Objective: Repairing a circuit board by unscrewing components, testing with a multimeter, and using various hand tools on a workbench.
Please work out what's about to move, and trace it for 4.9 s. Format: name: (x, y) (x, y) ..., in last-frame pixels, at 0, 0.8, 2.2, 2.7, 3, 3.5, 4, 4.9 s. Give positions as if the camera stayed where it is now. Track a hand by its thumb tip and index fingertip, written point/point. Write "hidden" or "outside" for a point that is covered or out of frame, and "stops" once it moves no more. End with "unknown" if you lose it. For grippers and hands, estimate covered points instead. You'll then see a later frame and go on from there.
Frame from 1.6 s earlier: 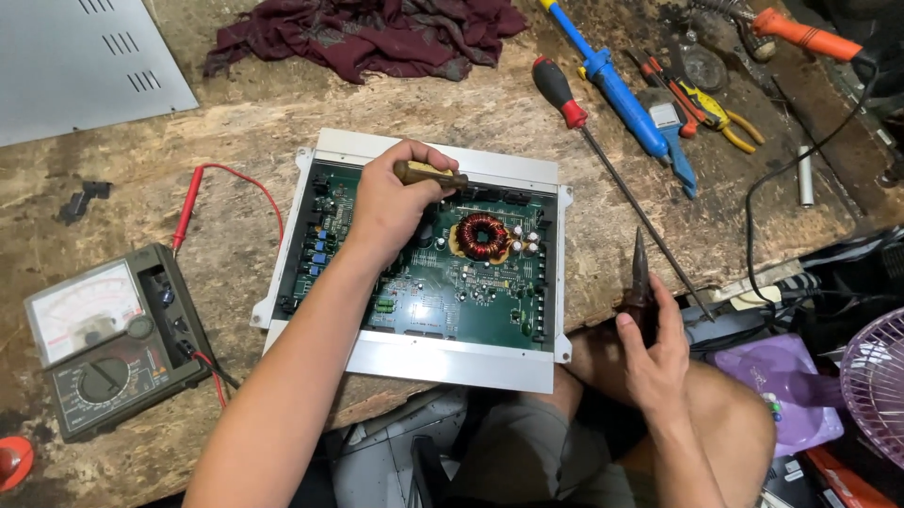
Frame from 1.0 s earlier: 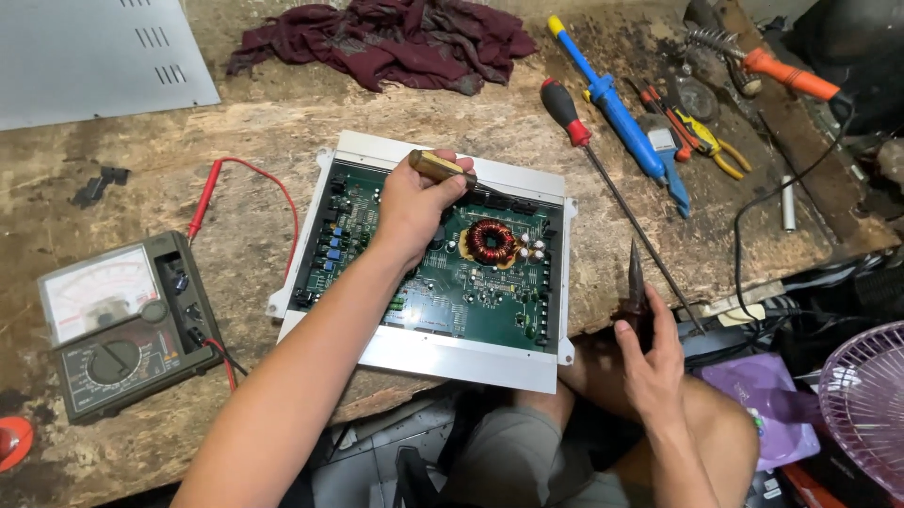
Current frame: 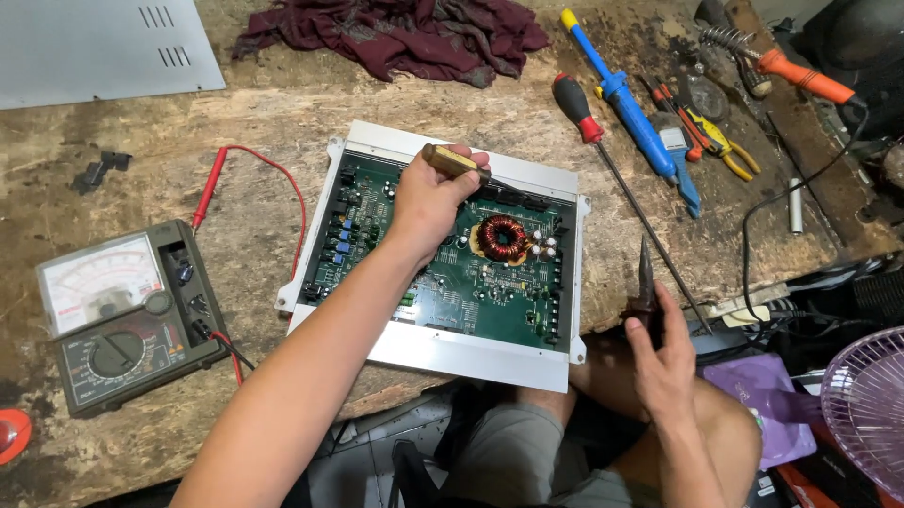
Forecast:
amber-handled screwdriver: (456, 164) (487, 180) (468, 165) (464, 163) (457, 157) (460, 133) (581, 231) (659, 195)
long-nose pliers with dark red handles: (646, 294) (397, 114) (420, 100) (526, 144) (576, 165) (643, 193) stops
left hand: (475, 178)/(469, 154) (477, 173)/(466, 174) (485, 172)/(479, 168) (486, 177)/(480, 160) (475, 165)/(470, 146) (482, 140)/(470, 122) (565, 226)/(587, 200) (502, 196)/(499, 152)
right hand: (634, 321)/(659, 284) (390, 114)/(408, 107) (436, 109)/(421, 110) unknown

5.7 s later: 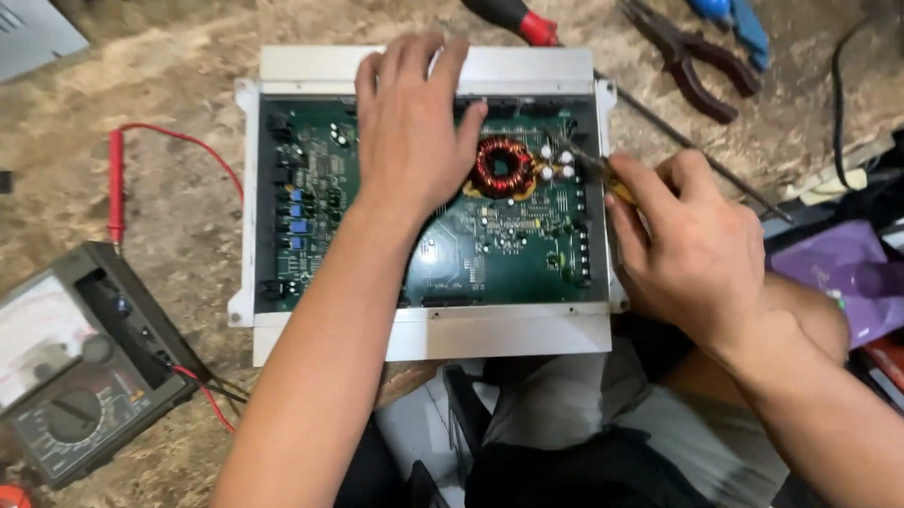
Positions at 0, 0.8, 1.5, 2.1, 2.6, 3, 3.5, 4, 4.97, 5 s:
amber-handled screwdriver: (605, 172) (569, 167) (600, 170) (603, 173) (586, 160) (700, 109) (687, 66) stops
open amplifier case with green circuit board: (428, 202) (426, 198) (420, 194) (420, 186) (416, 184) (426, 191) (429, 200) (432, 202) (423, 202) (423, 202)
left hand: (483, 104)/(462, 38) (478, 103)/(464, 39) (475, 106)/(456, 40) (515, 73)/(476, 22) (511, 48)/(483, 43) (482, 43)/(471, 14) (434, 19)/(418, 52) (423, 17)/(408, 59) (423, 13)/(407, 69) (423, 12)/(407, 70)
right hand: (613, 202)/(618, 157) (585, 196)/(605, 153) (599, 180)/(602, 148) (585, 178)/(599, 149) (565, 173)/(586, 138) (693, 113)/(694, 84) (653, 43)/(665, 13) outside outside outside

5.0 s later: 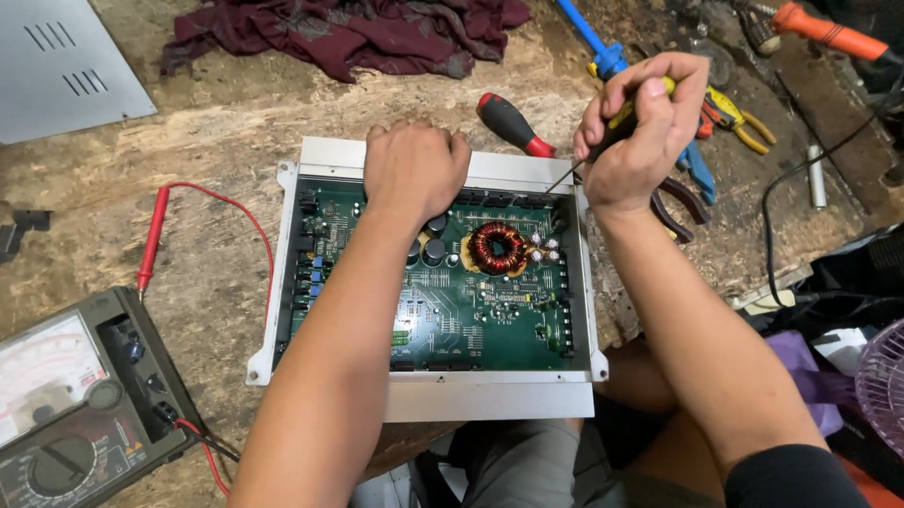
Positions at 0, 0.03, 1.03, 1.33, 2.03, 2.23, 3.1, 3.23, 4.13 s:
yellow and black screwdriver: (621, 124) (623, 123) (605, 134) (595, 145) (611, 135) (613, 137) (583, 92) (570, 87) (506, 97)
left hand: (459, 133)/(436, 169) (459, 132)/(436, 170) (461, 134)/(443, 158) (460, 134)/(443, 158) (461, 134)/(444, 159) (462, 138)/(443, 163) (461, 117)/(433, 172) stops
right hand: (651, 80)/(643, 81) (654, 78)/(646, 79) (654, 58)/(623, 78) (641, 82)/(607, 97) (622, 94)/(594, 113) (646, 93)/(603, 114) (570, 39)/(552, 75) (543, 31)/(536, 67) (458, 75)/(469, 105)

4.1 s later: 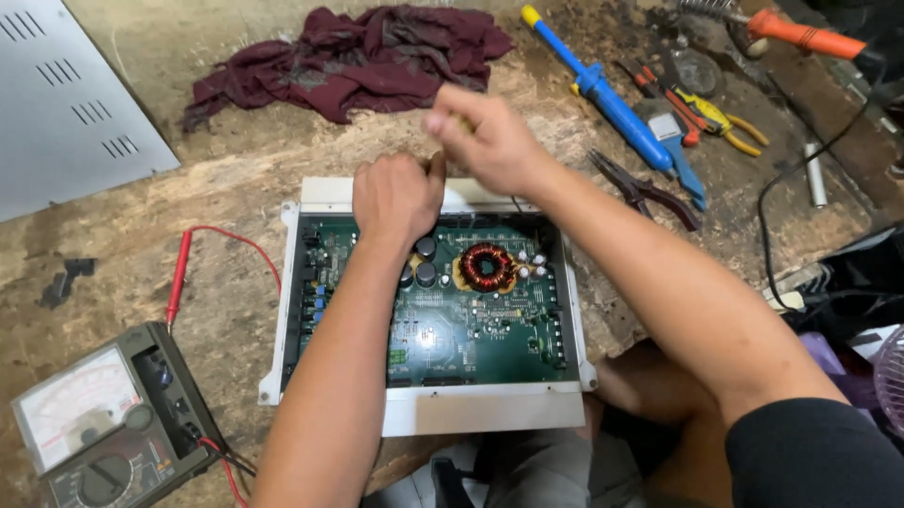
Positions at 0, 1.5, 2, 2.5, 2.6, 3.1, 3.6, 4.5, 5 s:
yellow and black screwdriver: (469, 137) (414, 160) (425, 161) (436, 162) (446, 178) (403, 172) (423, 158) (477, 128) (565, 121)
left hand: (447, 149)/(422, 198) (426, 187)/(417, 195) (431, 176)/(426, 179) (417, 179)/(424, 187) (417, 184)/(417, 195) (383, 176)/(381, 184) (383, 147)/(378, 177) stops
right hand: (430, 118)/(442, 143) (382, 170)/(406, 174) (384, 153)/(407, 156) (404, 162)/(425, 164) (415, 191)/(443, 177) (380, 181)/(390, 167) (402, 158)/(413, 168) (440, 112)/(464, 126) (534, 109)/(544, 125)

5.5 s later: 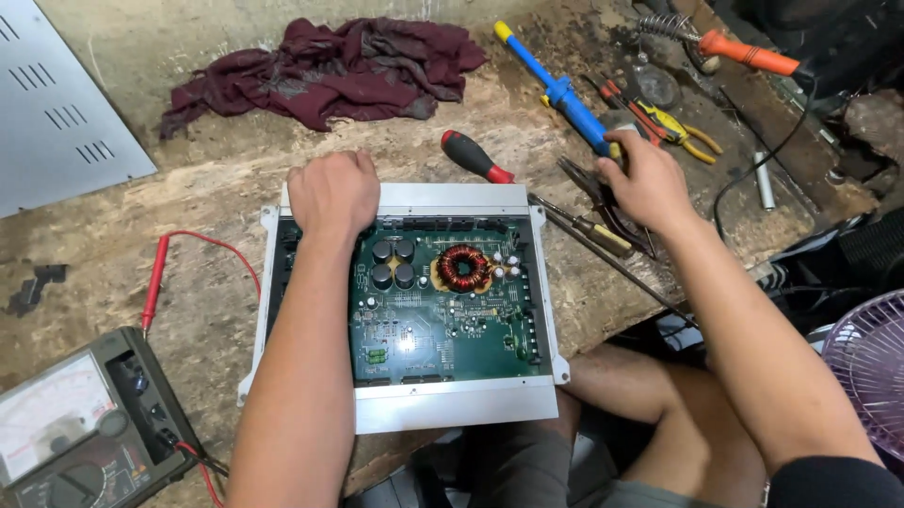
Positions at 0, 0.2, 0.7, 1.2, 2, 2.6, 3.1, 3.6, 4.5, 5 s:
long-nose pliers with dark red handles: (599, 196) (599, 196) (599, 196) (599, 196) (599, 196) (599, 196) (599, 196) (599, 196) (563, 212) (439, 284)
yellow and black screwdriver: (619, 158) (655, 142) (600, 194) (601, 205) (583, 224) (574, 228) (576, 223) (650, 182) (656, 197) (656, 197)
left hand: (360, 152)/(357, 180) (362, 154)/(359, 182) (362, 156)/(359, 182) (362, 154)/(359, 180) (360, 149)/(354, 189) (362, 155)/(358, 178) (364, 153)/(359, 179) (361, 154)/(356, 178) (612, 204)/(575, 198) (477, 322)/(414, 293)
right hand: (601, 164)/(606, 139) (648, 132)/(645, 117) (630, 176)/(640, 168) (638, 183)/(648, 177) (595, 240)/(579, 216) (578, 233)/(569, 221) (569, 234)/(594, 230) (656, 187)/(671, 192) (605, 217)/(580, 215) (608, 260)/(620, 241)

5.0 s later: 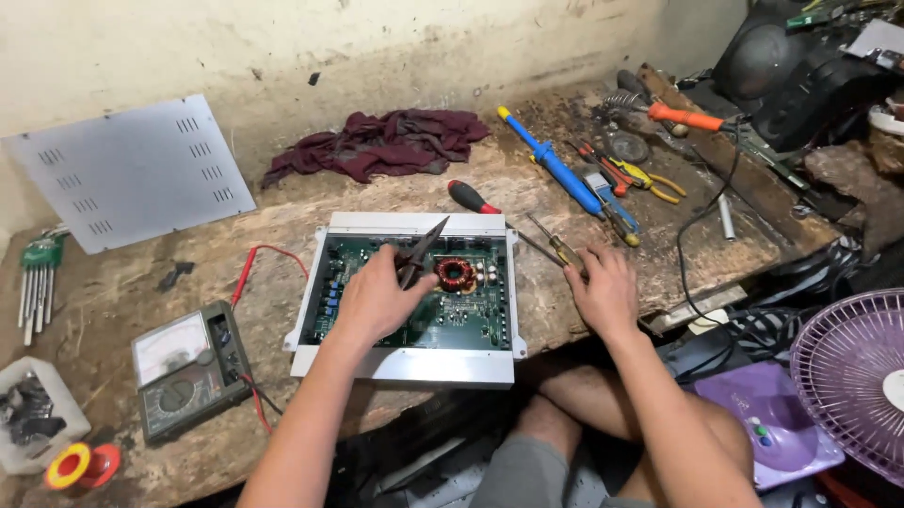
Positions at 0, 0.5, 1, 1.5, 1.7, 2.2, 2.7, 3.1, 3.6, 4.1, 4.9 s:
amber-handled screwdriver: (562, 251) (562, 251) (580, 260) (467, 159) (423, 208) (408, 224) (411, 228) (410, 229) (406, 227) (412, 226) (400, 230)
long-nose pliers with dark red handles: (415, 260) (567, 264) (635, 388) (626, 387) (617, 385) (616, 384) (610, 387) (609, 386) (626, 389) (532, 217) (382, 219)
left hand: (436, 282)/(402, 269) (593, 291)/(567, 274) (574, 257)/(573, 251) (471, 162)/(467, 141) (401, 211)/(397, 194) (389, 232)/(386, 212) (399, 229)/(390, 218) (396, 227)/(385, 222) (404, 228)/(397, 231) (396, 227)/(389, 231) (389, 238)/(390, 233)
right hand: (567, 269)/(579, 256) (612, 284)/(583, 271) (673, 399)/(653, 381) (650, 395)/(637, 379) (638, 391)/(622, 375) (626, 387)/(613, 374) (621, 387)/(609, 374) (620, 387)/(607, 374) (622, 391)/(612, 384) (479, 233)/(463, 220) (356, 228)/(382, 218)

